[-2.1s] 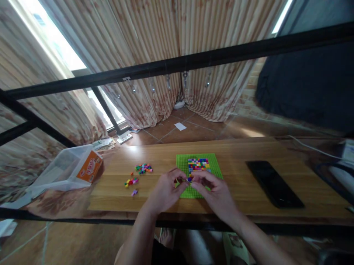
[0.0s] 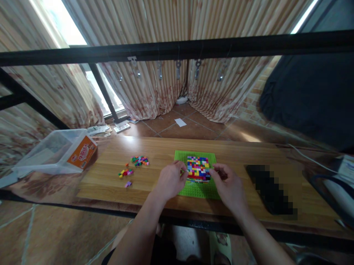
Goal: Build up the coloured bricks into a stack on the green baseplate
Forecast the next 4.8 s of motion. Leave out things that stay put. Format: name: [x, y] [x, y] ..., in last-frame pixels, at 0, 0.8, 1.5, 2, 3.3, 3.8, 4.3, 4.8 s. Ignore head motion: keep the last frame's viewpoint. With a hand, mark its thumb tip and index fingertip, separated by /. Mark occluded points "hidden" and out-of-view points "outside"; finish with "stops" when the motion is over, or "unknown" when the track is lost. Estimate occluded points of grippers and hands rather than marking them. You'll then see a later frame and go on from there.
left hand: [185, 173]/[187, 174] [186, 172]/[187, 174] [204, 172]/[204, 177] [208, 174]/[208, 179] [190, 170]/[189, 167] [190, 171]/[190, 167] [168, 166]/[172, 168] [133, 176]/[133, 176]
right hand: [210, 170]/[211, 168] [204, 171]/[207, 177] [205, 178]/[201, 172] [210, 176]/[202, 171] [205, 171]/[208, 172] [206, 173]/[210, 172] [217, 169]/[217, 172] unknown

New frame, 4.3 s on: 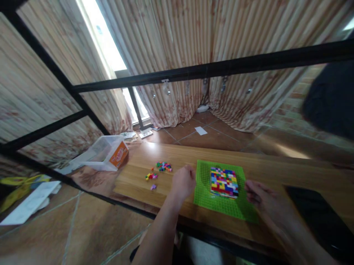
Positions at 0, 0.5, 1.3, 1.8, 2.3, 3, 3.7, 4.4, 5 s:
lilac brick: [153, 188] hidden hidden [231, 182] [240, 185] [217, 174] hidden hidden [231, 185]
left hand: [191, 174]/[194, 176] [157, 179]/[158, 180] unknown

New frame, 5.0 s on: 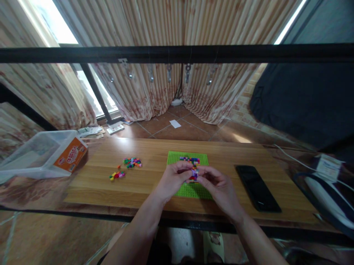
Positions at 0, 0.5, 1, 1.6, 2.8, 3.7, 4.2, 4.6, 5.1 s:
lilac brick: [195, 173] [207, 172] [199, 174] [198, 176] [199, 171] stops
left hand: [197, 172]/[195, 168] [184, 165]/[185, 163] [181, 169]/[182, 168] [183, 170]/[182, 169] [184, 168]/[182, 166] [113, 186]/[114, 178] [124, 174]/[126, 171] [127, 172]/[130, 166] [132, 160]/[133, 161]
right hand: [198, 178]/[196, 170] [206, 174]/[204, 173] [200, 176]/[200, 174] [198, 175]/[202, 173] [199, 170]/[200, 173] [201, 170]/[202, 172] [201, 169]/[201, 171] [201, 169]/[200, 171] [204, 164]/[203, 168]

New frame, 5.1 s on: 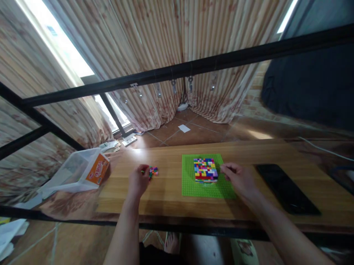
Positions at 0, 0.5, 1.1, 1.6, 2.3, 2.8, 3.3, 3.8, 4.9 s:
small yellow brick: hidden [208, 179] [220, 174] [216, 176] [214, 175] hidden hidden hidden [214, 175]
left hand: [149, 169]/[151, 169] [209, 177]/[208, 182] [211, 171]/[211, 179] [212, 180]/[216, 180] [214, 182]/[218, 181] [208, 176]/[212, 172] [211, 188]/[212, 171] [215, 192]/[213, 172] [142, 179]/[143, 180]
right hand: [221, 166]/[220, 170] [216, 180]/[212, 176] [222, 174]/[219, 175] [218, 175]/[217, 177] [217, 174]/[218, 176] [214, 173]/[217, 174] [213, 167]/[215, 172] [214, 171]/[215, 175] [217, 169]/[216, 171]

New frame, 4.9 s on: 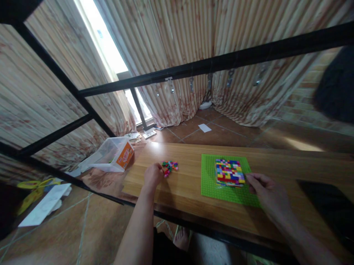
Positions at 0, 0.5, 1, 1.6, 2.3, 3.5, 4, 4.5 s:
left hand: [162, 170]/[163, 171] [228, 182]/[233, 182] [238, 181]/[242, 181] [241, 178]/[241, 183] [240, 181]/[242, 184] [237, 189]/[243, 185] [177, 165]/[177, 160] [162, 177]/[161, 174]
right hand: [247, 175]/[245, 177] [247, 173]/[241, 172] [251, 170]/[245, 171] [244, 166]/[237, 161] [239, 167]/[234, 159] [242, 172]/[237, 165] [254, 169]/[245, 167] [249, 169]/[240, 169]

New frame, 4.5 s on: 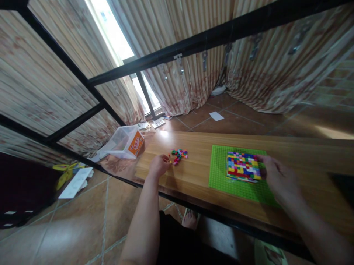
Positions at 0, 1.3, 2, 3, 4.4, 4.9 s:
small yellow brick: [168, 160] [244, 169] hidden hidden hidden hidden
left hand: [171, 164]/[170, 161] [241, 172]/[246, 175] [248, 174]/[254, 170] [248, 172]/[250, 155] [176, 163]/[172, 159] [175, 159]/[175, 158]
right hand: [266, 158]/[255, 158] [274, 157]/[258, 158] [269, 157]/[253, 159] [247, 167]/[250, 154] [258, 167]/[257, 163] [256, 165]/[256, 163]

